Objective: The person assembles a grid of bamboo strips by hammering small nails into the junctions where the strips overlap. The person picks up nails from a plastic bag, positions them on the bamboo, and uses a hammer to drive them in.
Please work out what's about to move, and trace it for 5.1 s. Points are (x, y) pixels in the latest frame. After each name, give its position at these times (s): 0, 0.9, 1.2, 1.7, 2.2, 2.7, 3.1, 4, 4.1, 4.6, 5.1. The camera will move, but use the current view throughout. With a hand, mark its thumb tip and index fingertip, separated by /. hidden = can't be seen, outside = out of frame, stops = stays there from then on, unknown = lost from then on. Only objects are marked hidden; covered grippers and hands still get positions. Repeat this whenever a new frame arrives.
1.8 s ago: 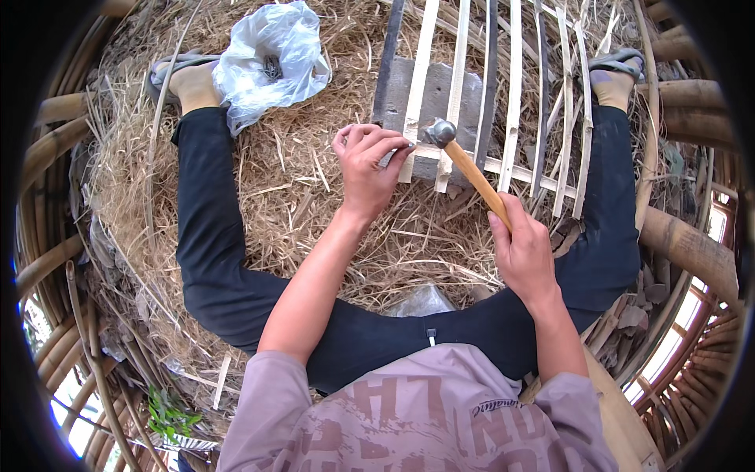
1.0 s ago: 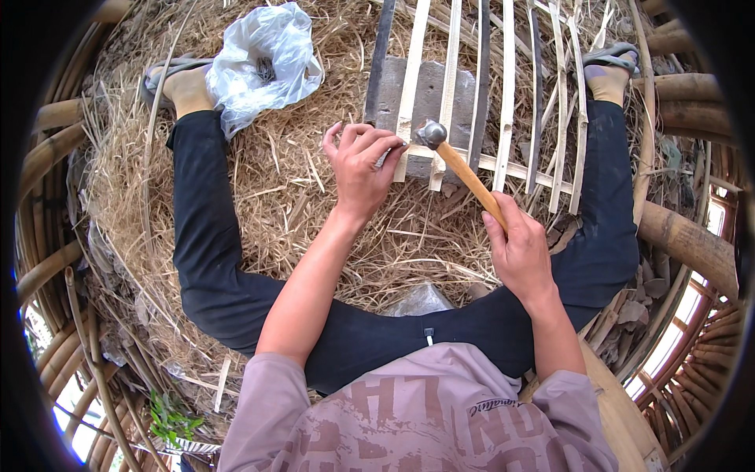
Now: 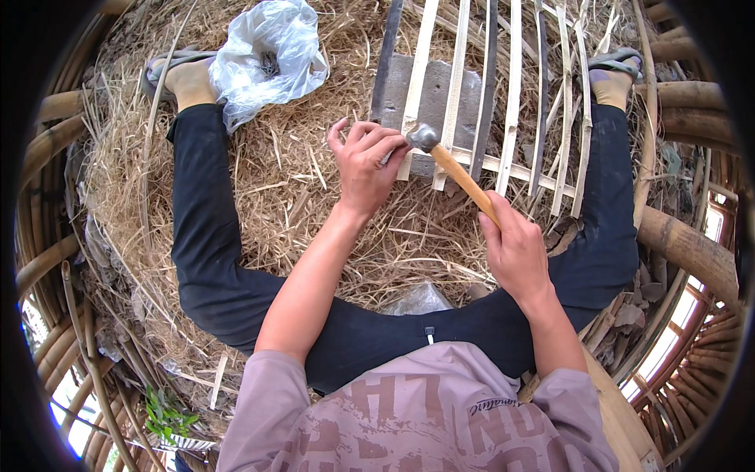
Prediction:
hammer with wooden handle: (458, 173) (455, 174) (452, 174) (454, 170) (463, 172) (455, 179) (458, 181) (464, 177) (452, 176) (462, 181) (480, 163)

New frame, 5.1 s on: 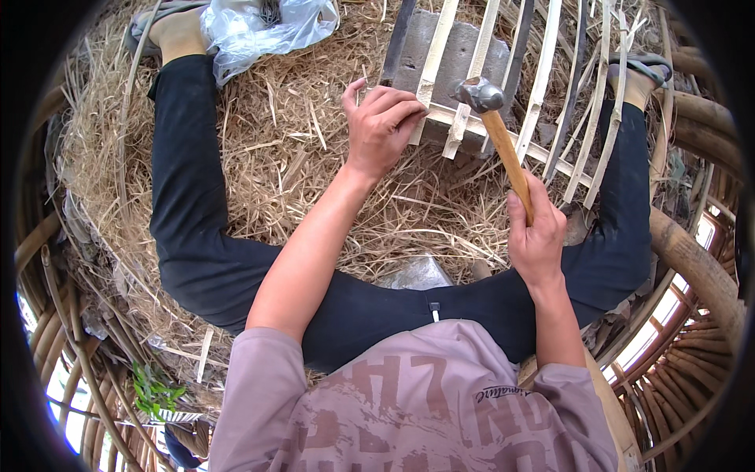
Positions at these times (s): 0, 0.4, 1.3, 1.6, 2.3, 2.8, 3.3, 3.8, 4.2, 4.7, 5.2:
hammer with wooden handle: (501, 139) (490, 145) (638, 253) (574, 272) (572, 53) (552, 34) (564, 32) (568, 37) (564, 35) (572, 38) (562, 34)
bamboo strip grid: (521, 47) (521, 47) (521, 47) (521, 47) (507, 39) (508, 40) (518, 40) (519, 41) (516, 41) (523, 39) (516, 41)
left hand: (421, 113)/(422, 110) (420, 114)/(419, 107) (371, 96)/(369, 71) (331, 123)/(322, 96) outside outside outside outside outside outside outside
right hand: (508, 192)/(519, 169) (501, 195)/(511, 173) (611, 277)/(602, 268) (551, 289)/(546, 279) (558, 46)/(567, 46) (531, 36)/(544, 27) (541, 40)/(554, 26) (546, 40)/(555, 29) (542, 38)/(552, 27) (549, 41)/(556, 29) (542, 40)/(548, 30)

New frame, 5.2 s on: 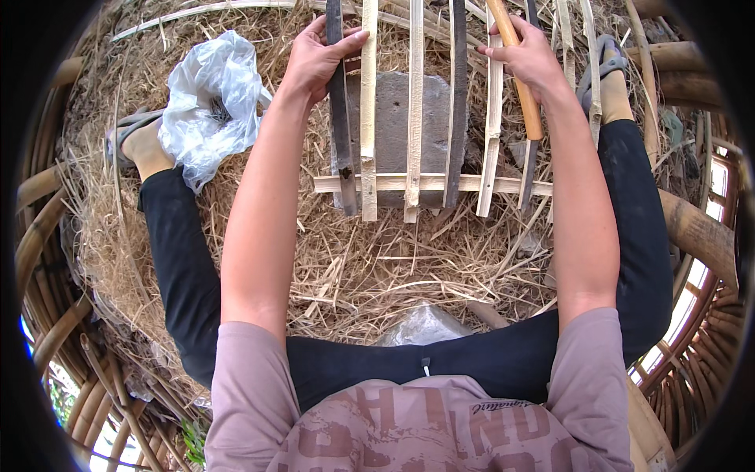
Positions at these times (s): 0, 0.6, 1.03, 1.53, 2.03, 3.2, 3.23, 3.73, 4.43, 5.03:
hammer with wooden handle: (507, 33) (501, 34) (502, 38) (501, 38) (503, 37) (474, 175) (473, 175) (474, 164) (435, 228) (438, 234)
left hand: (367, 33)/(354, 23) (357, 36)/(345, 26) (345, 39)/(328, 22) (393, 84)/(349, 58) (388, 86)/(351, 58) (385, 83)/(365, 67) stops
right hand: (488, 48)/(491, 34) (481, 49)/(486, 36) (483, 49)/(485, 37) (482, 51)/(483, 36) (485, 46)/(489, 24) (455, 188)/(468, 196) (452, 187)/(469, 196) (449, 185)/(472, 192) (450, 254)/(454, 231) (439, 249)/(446, 234)

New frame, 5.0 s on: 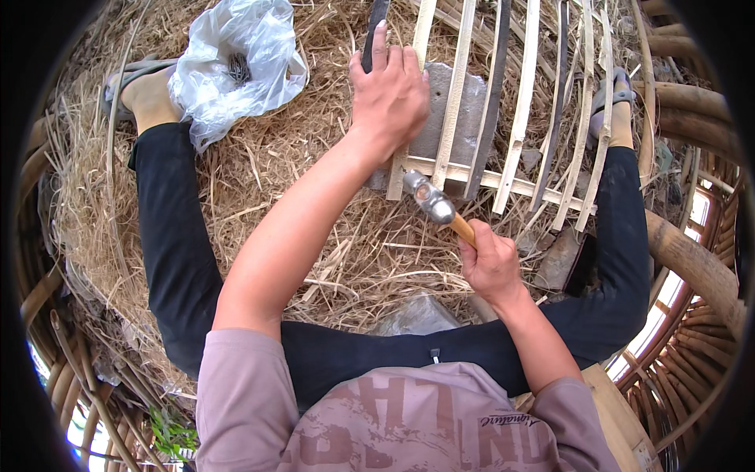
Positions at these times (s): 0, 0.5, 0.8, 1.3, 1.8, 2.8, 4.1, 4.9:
hammer with wooden handle: (458, 224) (472, 206) (458, 211) (447, 218) (438, 208) (458, 210) (467, 190) (450, 147)
left hand: (422, 75)/(404, 52) (420, 76)/(404, 50) (420, 74)/(404, 49) (421, 75)/(405, 52) (415, 71)/(406, 61) (415, 73)/(406, 61) (416, 70)/(407, 56) (401, 59)/(398, 38)
right hand: (456, 239)/(466, 225) (471, 226)/(478, 213) (462, 231)/(468, 217) (449, 234)/(457, 219) (449, 233)/(454, 222) (455, 231)/(461, 216) (467, 222)/(468, 213) (421, 184)/(457, 176)

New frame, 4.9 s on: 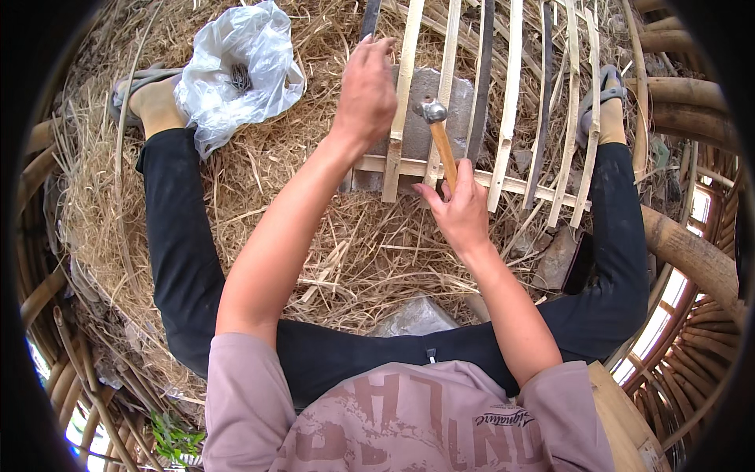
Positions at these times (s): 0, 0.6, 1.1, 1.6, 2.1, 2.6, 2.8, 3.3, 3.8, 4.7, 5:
hammer with wooden handle: (444, 149) (439, 151) (439, 152) (457, 185) (451, 205) (439, 200) (440, 203) (453, 213) (474, 221) (448, 201) (472, 223)
left hand: (393, 66)/(390, 47) (390, 179)/(393, 164) (386, 173)/(391, 169) (392, 173)/(394, 170) (395, 175)/(397, 171) stops
right hand: (416, 185)/(451, 177) (415, 185)/(445, 177) (415, 186)/(445, 179) (455, 214)/(468, 210) (454, 230)/(462, 216) (456, 230)/(462, 220) (454, 231)/(460, 222) (455, 234)/(462, 224) stops

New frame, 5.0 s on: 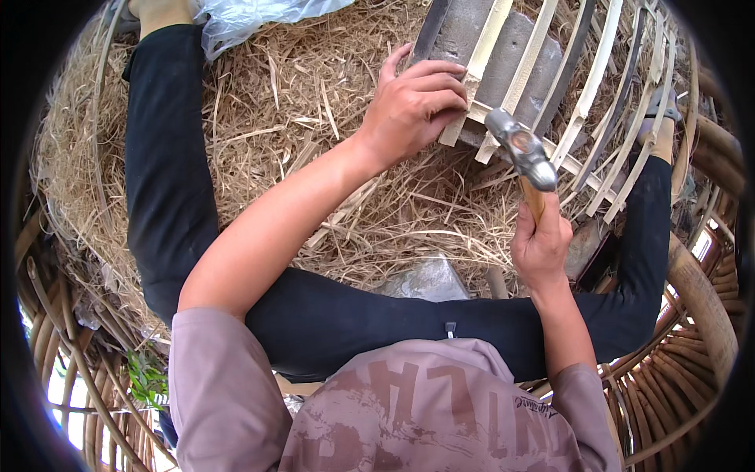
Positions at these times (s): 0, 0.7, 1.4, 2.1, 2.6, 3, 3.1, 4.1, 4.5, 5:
hammer with wooden handle: (532, 189) (537, 135) (532, 137) (508, 156) (506, 157) (509, 155) (525, 173) (512, 160) (511, 153) (539, 191)
left hand: (460, 111)/(462, 108) (450, 136)/(444, 70) (450, 137)/(451, 65) (457, 138)/(455, 68) (461, 137)/(458, 68) stops
right hand: (516, 194)/(524, 189) (516, 159)/(533, 168) (512, 164)/(529, 170) (513, 188)/(524, 178) (512, 191)/(523, 185) (513, 190)/(523, 186) (513, 188)/(523, 184) (511, 188)/(520, 184) (517, 190)/(526, 182) (519, 189)/(527, 190)

